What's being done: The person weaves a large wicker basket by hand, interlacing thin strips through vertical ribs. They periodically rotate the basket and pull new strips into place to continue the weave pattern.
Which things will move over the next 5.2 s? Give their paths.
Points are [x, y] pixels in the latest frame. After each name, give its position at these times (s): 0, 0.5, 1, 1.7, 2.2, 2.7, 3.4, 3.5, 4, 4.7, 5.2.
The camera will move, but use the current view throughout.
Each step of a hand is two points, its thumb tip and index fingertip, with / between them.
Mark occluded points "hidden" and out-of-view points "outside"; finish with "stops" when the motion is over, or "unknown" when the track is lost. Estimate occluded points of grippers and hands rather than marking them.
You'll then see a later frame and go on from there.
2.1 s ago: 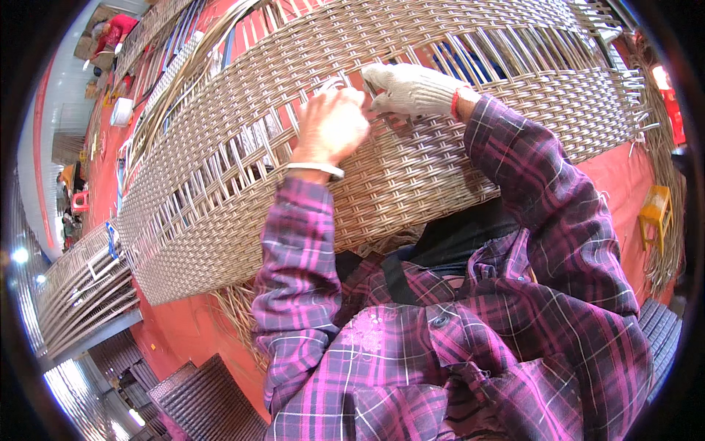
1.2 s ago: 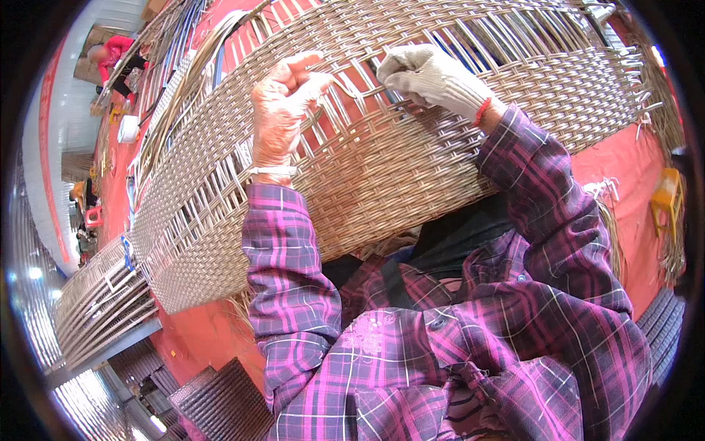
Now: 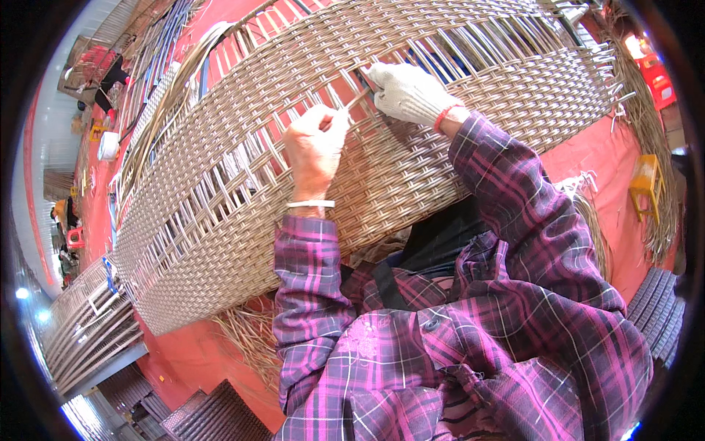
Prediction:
thin brown wicker strip: [355, 100] [368, 93] [429, 68] [391, 86] [434, 68] [412, 79] [434, 57] [418, 68] [421, 77] [475, 56] [433, 50]
large woven wicker panel: [312, 135] [312, 135] [312, 135] [312, 135] [312, 135] [312, 135] [312, 135] [312, 135] [312, 135] [312, 135] [342, 111]
left hand: [346, 112]/[343, 118] [363, 100]/[353, 102] [410, 74]/[410, 67] [382, 87]/[376, 94] [396, 86]/[397, 78] [389, 94]/[394, 82] [420, 71]/[418, 70] [405, 81]/[400, 84] [418, 76]/[407, 86] [460, 59]/[457, 56] [425, 62]/[421, 68]
right hand: [378, 90]/[373, 76] [380, 84]/[371, 78] [442, 54]/[432, 43] [400, 94]/[401, 90] [539, 37]/[534, 36] [435, 71]/[442, 71] [453, 57]/[448, 54] [435, 74]/[431, 63] [434, 82]/[431, 76] [490, 45]/[479, 41] [451, 67]/[452, 67]

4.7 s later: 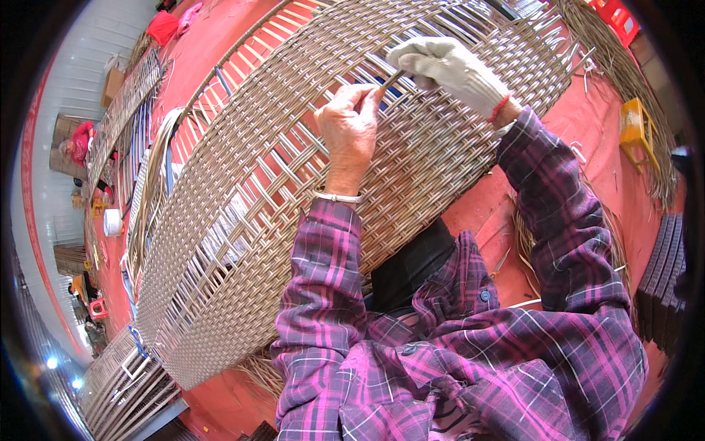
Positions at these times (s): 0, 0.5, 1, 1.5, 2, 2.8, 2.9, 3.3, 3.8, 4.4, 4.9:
thin brown wicker strip: [391, 80] [344, 95] [317, 93] [367, 119] [380, 107] [380, 89] [380, 100] [394, 92] [426, 62] [408, 83] [426, 68]
large woven wicker panel: [293, 165] [292, 164] [300, 151] [318, 133] stops
left hand: [377, 90]/[373, 88] [340, 110]/[336, 119] [315, 111]/[312, 117] [363, 120]/[355, 126] [365, 121]/[360, 116] [374, 106]/[373, 102] [376, 111]/[373, 110] [388, 92]/[384, 96] [408, 82]/[407, 72] [408, 82]/[401, 88] [422, 79]/[414, 73]
right hand: [401, 63]/[392, 62] [374, 99]/[377, 98] [366, 107]/[368, 102] [371, 117]/[373, 110] [400, 88]/[401, 93] [402, 90]/[396, 76] [398, 100]/[397, 86] [405, 92]/[400, 92] [449, 51]/[449, 52] [420, 83]/[417, 71] [438, 55]/[438, 58]

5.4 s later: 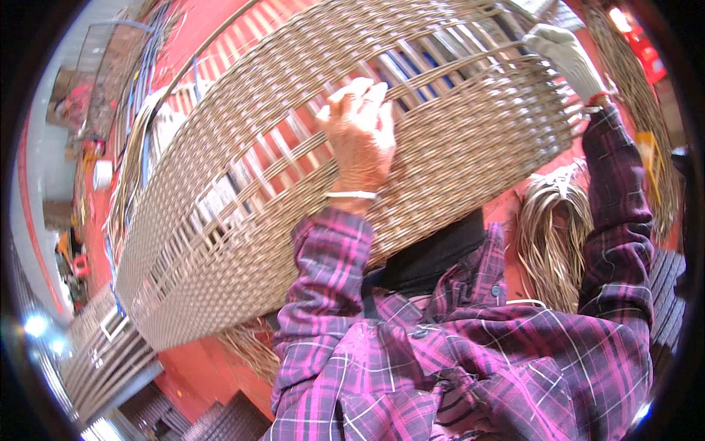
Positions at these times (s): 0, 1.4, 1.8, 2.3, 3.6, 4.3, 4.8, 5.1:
thin brown wicker strip: [441, 71] [454, 58] [501, 39] [448, 62] [477, 51] [498, 6] [468, 49] [478, 45]
left hand: [387, 103]/[385, 84] [426, 69]/[427, 61] [479, 47]/[476, 42] [450, 62]/[432, 70] [442, 88]/[446, 69] [486, 24]/[487, 31] [471, 55]/[455, 57] [475, 45]/[458, 49]
right hand: [526, 36]/[530, 46] [477, 48]/[467, 49] [521, 8]/[512, 8] [457, 64]/[446, 53] [515, 10]/[502, 8] [516, 17]/[498, 8] [487, 45]/[484, 36] [484, 52]/[481, 36]

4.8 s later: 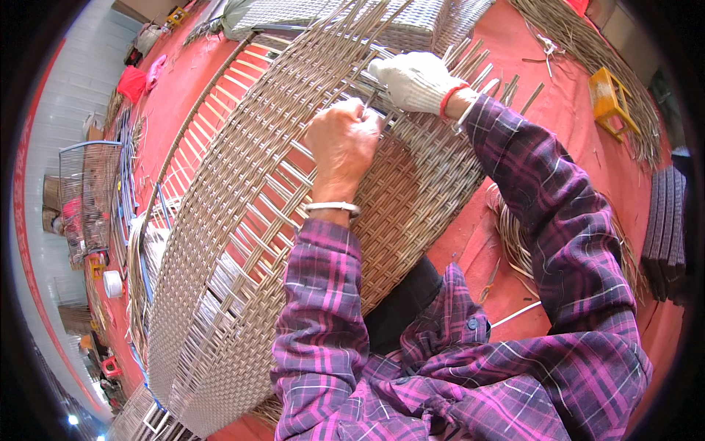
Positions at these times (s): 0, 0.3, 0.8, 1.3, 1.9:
thin brown wicker strip: [370, 101] [380, 90] [393, 75] [375, 103] [375, 103]
left hand: [371, 109]/[359, 118] [374, 94]/[362, 106] [386, 87]/[378, 83] [327, 238]/[324, 221] [326, 246]/[322, 232]
right hand: [389, 86]/[384, 77] [390, 93]/[383, 77] [398, 60]/[391, 54] [414, 46]/[415, 50] [413, 42]/[409, 48]

